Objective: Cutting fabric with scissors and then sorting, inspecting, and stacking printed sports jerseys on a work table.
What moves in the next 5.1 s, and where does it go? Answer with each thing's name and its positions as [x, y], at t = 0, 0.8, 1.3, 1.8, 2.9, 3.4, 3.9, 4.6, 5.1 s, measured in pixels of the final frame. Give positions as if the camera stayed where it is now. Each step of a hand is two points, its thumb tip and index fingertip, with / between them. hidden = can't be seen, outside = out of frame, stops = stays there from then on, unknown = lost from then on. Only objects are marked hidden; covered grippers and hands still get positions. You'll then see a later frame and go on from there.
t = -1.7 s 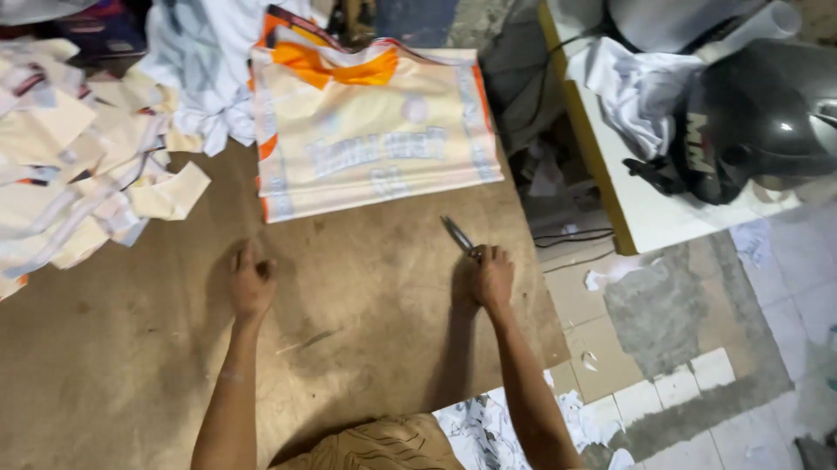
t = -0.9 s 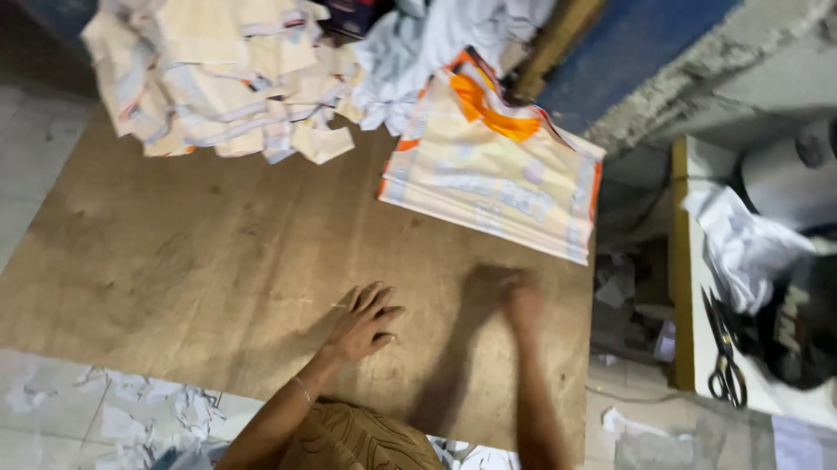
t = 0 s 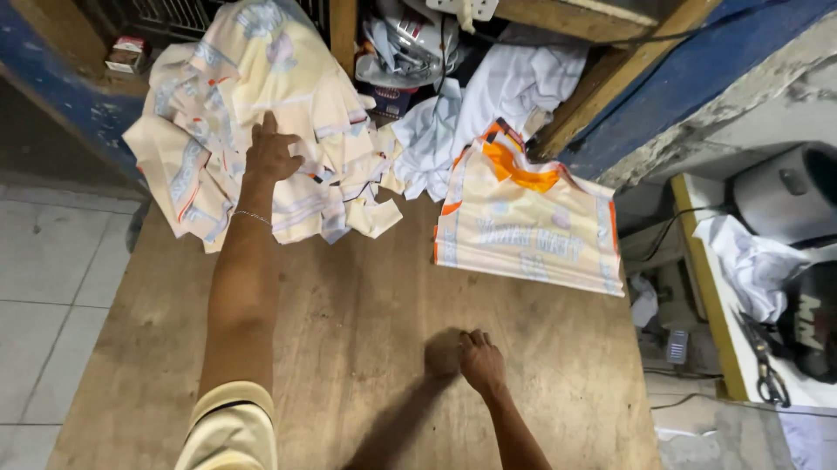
Team Lakay 26 jersey front panel: [268, 78] [332, 384] [235, 273] stops
Falcis 26 jersey back panel: hidden [262, 107] [269, 97] [394, 266] [435, 312] [437, 296] [458, 347] [535, 215] [482, 271]
left hand: [302, 159]/[298, 139] [209, 315]/[209, 338] [344, 144]/[326, 105] [430, 306]/[460, 279] [471, 223]/[509, 197] [419, 379]/[427, 350] [421, 334]/[430, 333] [377, 262]/[407, 257] [439, 338]/[430, 303]
right hand: [461, 345]/[462, 336] [448, 368]/[454, 345] [453, 368]/[452, 347] [436, 333]/[473, 293] [421, 382]/[411, 377] [461, 354]/[471, 326] [563, 369]/[559, 342] [616, 309]/[604, 284] [494, 351]/[509, 329]

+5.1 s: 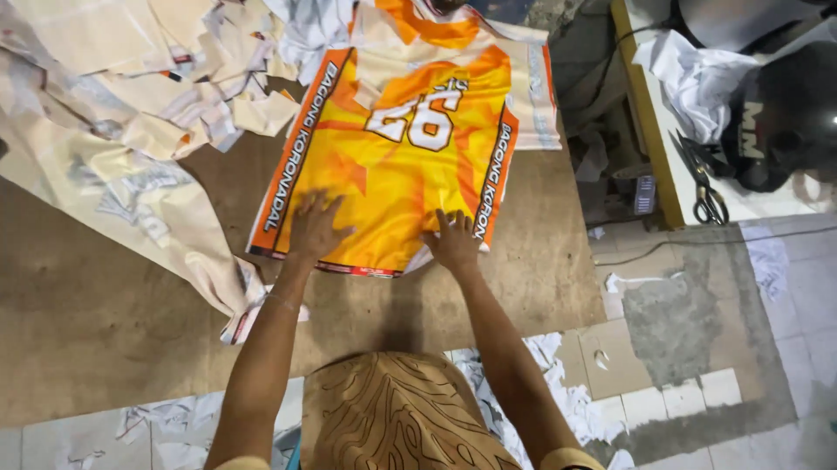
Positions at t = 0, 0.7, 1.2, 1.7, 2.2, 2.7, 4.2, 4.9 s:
Team Lakay 26 jersey front panel: [137, 215] [137, 215] [137, 215] [155, 213] [167, 224] [191, 234] [386, 169] [563, 260]
Falcis 26 jersey back panel: [392, 150] [412, 209] [410, 196] stops
left hand: [357, 229]/[344, 196] [364, 296]/[342, 249] [364, 265]/[335, 206] [257, 303]/[225, 290] [312, 277]/[298, 285] [227, 301]/[225, 308] [288, 239]/[281, 240] [435, 279]/[445, 233]
right hand: [422, 234]/[437, 210] [470, 296]/[475, 242] [476, 251]/[485, 206] [472, 252]/[484, 223] [316, 321]/[305, 264] [305, 288]/[312, 289] [446, 277]/[451, 274] [591, 139]/[589, 111]

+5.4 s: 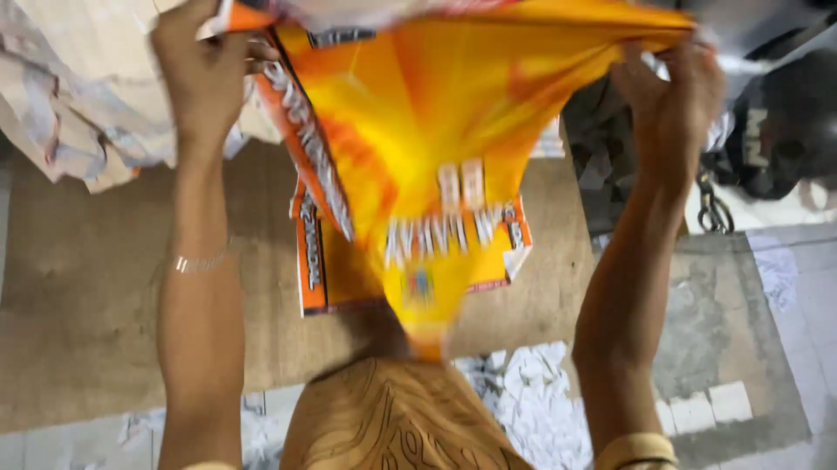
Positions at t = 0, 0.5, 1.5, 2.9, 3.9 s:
Team Lakay 26 jersey front panel: [432, 144] [416, 128] [417, 193] [370, 235] [383, 265]
Falcis 26 jersey back panel: [343, 268] [343, 268] [343, 268] [343, 268] [362, 147]
left hand: [243, 50]/[266, 18] [303, 226]/[318, 212] [284, 253]/[272, 248] [287, 356]/[260, 356] [298, 172]/[291, 156]
right hand: [658, 46]/[656, 45] [541, 192]/[541, 176] [558, 237]/[560, 244] [509, 322]/[504, 318] [425, 176]/[425, 170]

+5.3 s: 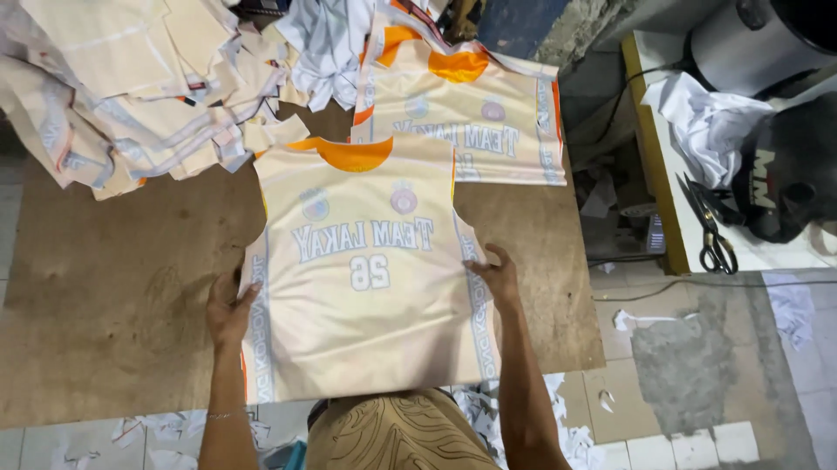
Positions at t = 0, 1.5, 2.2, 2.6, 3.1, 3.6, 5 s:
stack of folded jersey panels: [464, 111] [464, 111] [464, 111] [465, 111] [529, 201] [554, 113] [483, 125]
Team Lakay 26 jersey front panel: [366, 274] [451, 122] [457, 127] [457, 131] [513, 198] [545, 82] [484, 134]
left hand: [264, 281]/[230, 271] [362, 150]/[366, 136] [370, 165]/[375, 154] [369, 169]/[375, 160] [393, 186]/[402, 171] [415, 56]/[404, 43] [190, 100]/[191, 83]
right hand: [465, 260]/[486, 245] [546, 165]/[543, 152] [559, 163]/[556, 155] [554, 173]/[554, 173] [714, 199]/[704, 193] [770, 95]/[758, 96] [477, 272]/[480, 249]

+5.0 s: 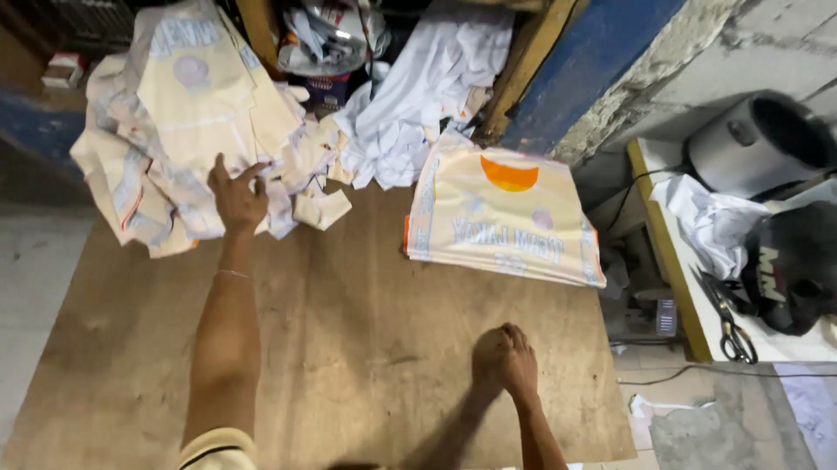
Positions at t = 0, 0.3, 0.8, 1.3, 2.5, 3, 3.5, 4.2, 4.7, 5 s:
orange and yellow shorts panel: [209, 163] [208, 148] [97, 236] [143, 340] stops
Team Lakay 11 jersey front panel: [194, 78] [194, 78] [194, 78] [192, 92] [309, 404] [333, 425] [358, 344] [430, 308] [416, 333] [409, 329]
left hand: [260, 181]/[263, 167] [237, 160]/[223, 151] outside [233, 152]/[220, 139] [373, 353]/[380, 353] [357, 351]/[366, 340] [244, 186]/[234, 170] [351, 370]/[342, 317] [310, 330]/[291, 315] [189, 349]/[180, 337]
right hand: [500, 350]/[504, 328] [501, 330]/[503, 318] [375, 358]/[378, 345] [369, 364]/[368, 354] [376, 401]/[370, 389] [382, 402]/[378, 393] [518, 313]/[515, 300] [480, 388]/[507, 362] [495, 399]/[520, 385] [467, 363]/[480, 351]

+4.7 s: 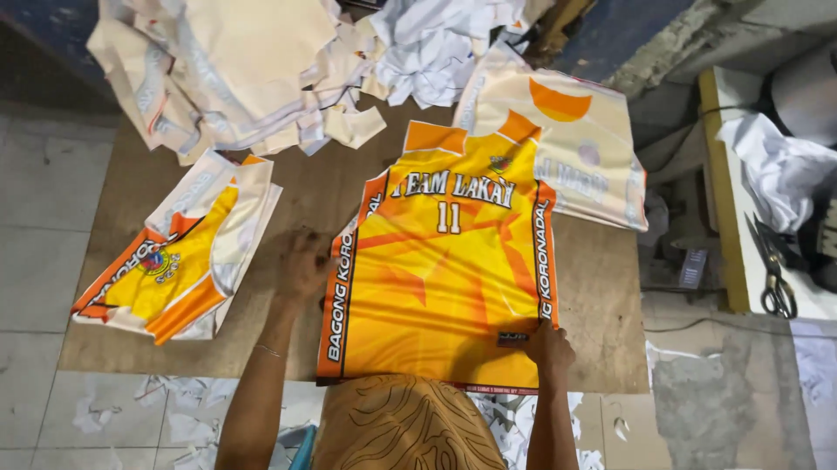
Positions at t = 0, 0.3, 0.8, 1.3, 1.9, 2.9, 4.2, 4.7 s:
Team Lakay 11 jersey front panel: [442, 268] [436, 263] [436, 263] [448, 261] [485, 281] [485, 281] [416, 324] [438, 340]
number 11 jersey back panel: [249, 52] [249, 52] outside outside [406, 303] [432, 251] [464, 241] [485, 251]
left hand: [340, 257]/[321, 241] [222, 267]/[212, 254] [273, 105]/[264, 73] [195, 56]/[212, 38] [401, 255]/[403, 231] [494, 405]/[495, 385] [323, 254]/[323, 252] [386, 286]/[391, 283]
right hand: [516, 336]/[541, 324] [492, 300]/[506, 289] [446, 315]/[456, 294] [495, 339]/[526, 333] [476, 250]/[470, 229] [615, 125]/[622, 110] [458, 314]/[476, 291] [448, 292]/[449, 267]

